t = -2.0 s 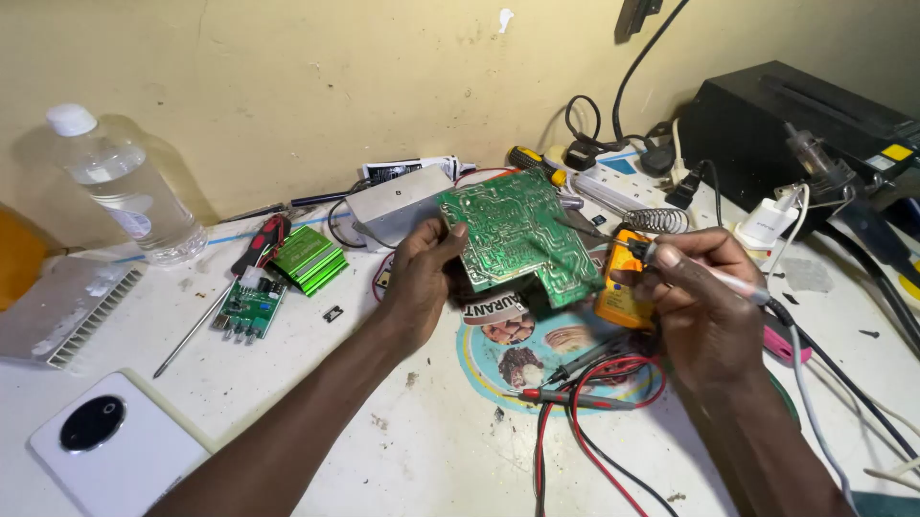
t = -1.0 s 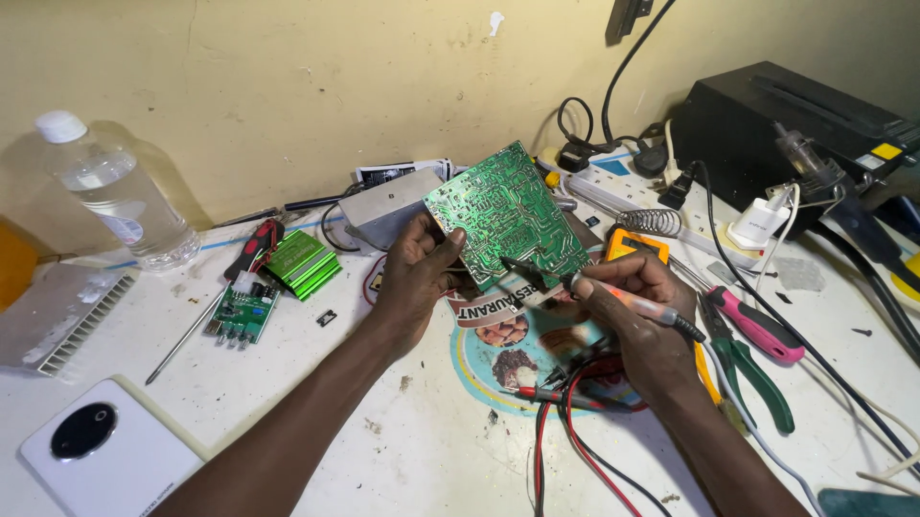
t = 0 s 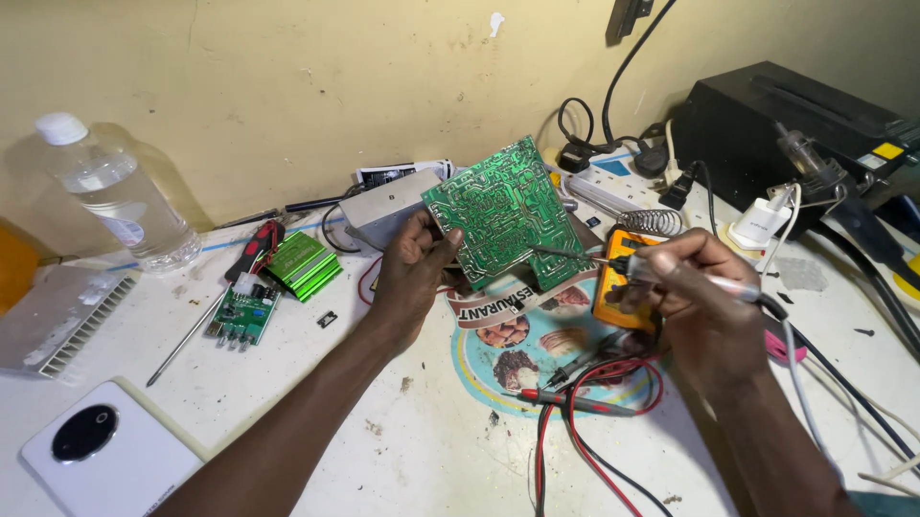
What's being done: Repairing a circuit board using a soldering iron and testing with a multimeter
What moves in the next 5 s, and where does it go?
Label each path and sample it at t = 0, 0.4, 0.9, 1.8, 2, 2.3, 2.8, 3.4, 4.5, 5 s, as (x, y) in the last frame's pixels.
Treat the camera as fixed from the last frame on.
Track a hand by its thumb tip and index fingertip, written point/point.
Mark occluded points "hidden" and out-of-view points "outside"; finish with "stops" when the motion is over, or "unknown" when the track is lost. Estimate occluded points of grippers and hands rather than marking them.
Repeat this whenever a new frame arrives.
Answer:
soldering iron: (661, 271) (629, 292) (580, 303) (348, 401) (433, 363) (591, 261) (578, 288) stops
left hand: (460, 231)/(457, 221) (458, 231)/(453, 226) (454, 234)/(454, 225) (456, 218)/(457, 221) (458, 223)/(433, 239) (456, 218)/(446, 221) stops
right hand: (657, 263)/(658, 265) (598, 281)/(614, 284) (559, 293)/(541, 279) (315, 475)/(323, 450) (392, 363)/(392, 389) (590, 255)/(570, 228) (572, 280)/(572, 265) (567, 284)/(564, 262) stops

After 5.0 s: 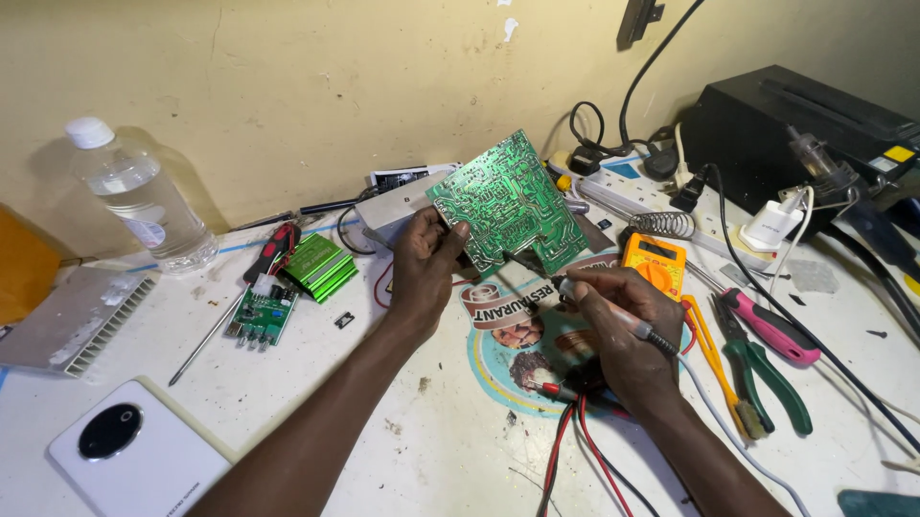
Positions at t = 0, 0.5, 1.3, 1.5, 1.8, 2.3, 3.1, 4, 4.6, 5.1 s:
soldering iron: (592, 296) (611, 296) (591, 295) (591, 295) (591, 296) (589, 292) (601, 289) (593, 292) (627, 281) (610, 286)
right hand: (582, 280)/(580, 270) (595, 275)/(592, 271) (583, 276)/(585, 270) (583, 280)/(584, 272) (581, 281)/(584, 275) (573, 275)/(574, 272) (587, 273)/(588, 265) (580, 276)/(579, 269) (621, 260)/(620, 260) (590, 267)/(592, 260)

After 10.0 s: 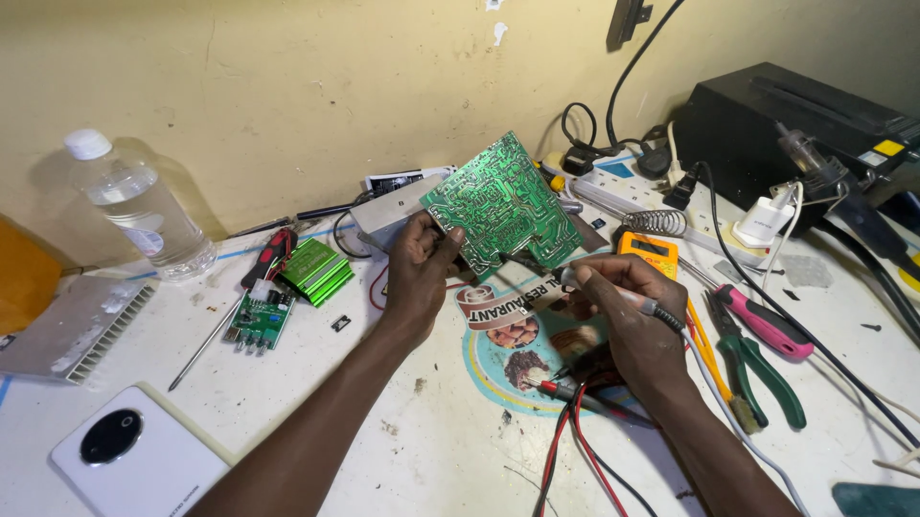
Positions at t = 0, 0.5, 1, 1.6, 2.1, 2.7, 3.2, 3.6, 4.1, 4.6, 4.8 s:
soldering iron: (594, 286) (598, 300) (615, 287) (590, 289) (589, 289) (595, 288) (592, 290) (614, 281) (643, 280) (650, 263) (639, 280)
left hand: (470, 226)/(460, 219) (472, 225)/(460, 220) (467, 227)/(459, 220) (471, 227)/(461, 219) (471, 226)/(461, 218) (471, 227)/(461, 218) (471, 228)/(461, 220) (470, 231)/(460, 222) (479, 242)/(457, 229) (483, 252)/(455, 221) (484, 254)/(455, 223)
right hand: (572, 268)/(578, 269) (575, 288)/(575, 288) (593, 269)/(593, 271) (566, 275)/(576, 261) (565, 271)/(573, 259) (572, 272)/(585, 258) (570, 269)/(581, 257) (589, 269)/(597, 266) (617, 261)/(623, 263) (625, 258)/(638, 246) (608, 274)/(628, 264)

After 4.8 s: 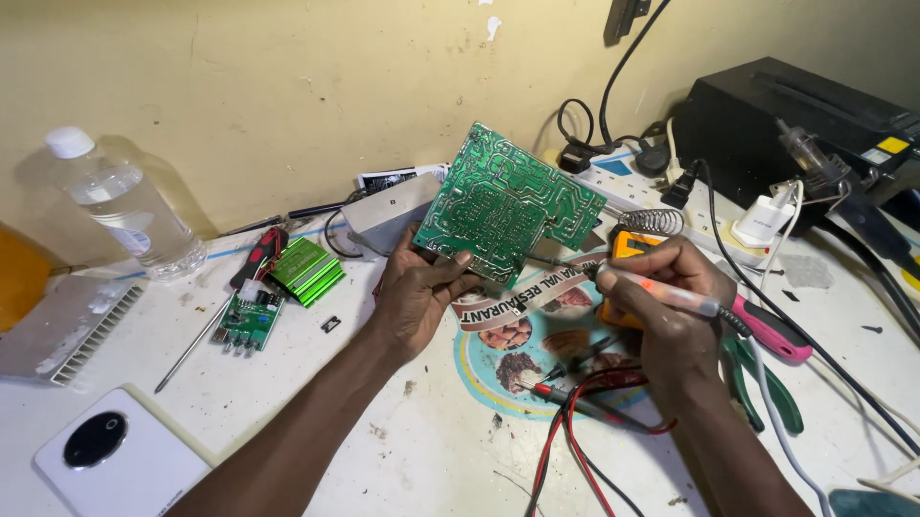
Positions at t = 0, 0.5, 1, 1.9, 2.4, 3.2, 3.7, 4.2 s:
large green circuit board: (500, 205) (501, 205) (502, 204) (502, 205) (495, 206) (483, 222) (485, 231) (485, 231)
soldering iron: (632, 281) (623, 286) (622, 287) (621, 286) (651, 269) (687, 258) (671, 263) (642, 273)
tiny black electronic component: (520, 306) (520, 306) (520, 306) (520, 306) (520, 306) (520, 306) (517, 288) (513, 269)
left hand: (475, 254)/(446, 223) (475, 256)/(449, 219) (474, 256)/(449, 220) (473, 258)/(449, 223) (474, 251)/(445, 221) (501, 267)/(481, 251) (515, 320)/(516, 309) (506, 275)/(505, 264)
right hand: (601, 275)/(622, 265) (591, 278)/(611, 266) (593, 279)/(607, 270) (591, 277)/(607, 265) (622, 258)/(639, 248) (673, 231)/(676, 239) (652, 244)/(658, 243) (615, 273)/(630, 252)

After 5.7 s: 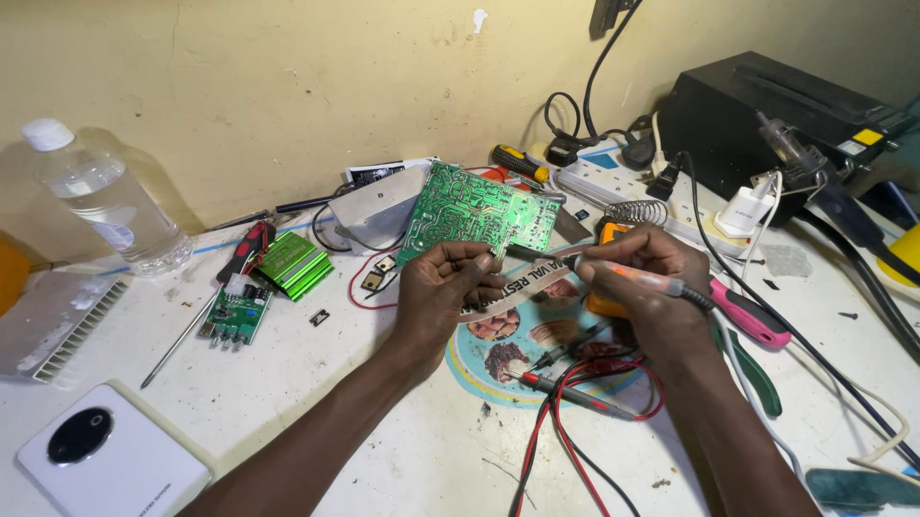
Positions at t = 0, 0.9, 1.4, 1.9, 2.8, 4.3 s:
soldering iron: (609, 270) (610, 287) stops
tiny black electronic component: (497, 254) (504, 296) stops
left hand: (486, 261)/(486, 250) (496, 304)/(502, 297) stops
right hand: (593, 253)/(584, 245) (586, 282)/(592, 275) (584, 288)/(589, 282) (583, 287)/(586, 280) (580, 286)/(585, 278) (583, 290)/(592, 277)

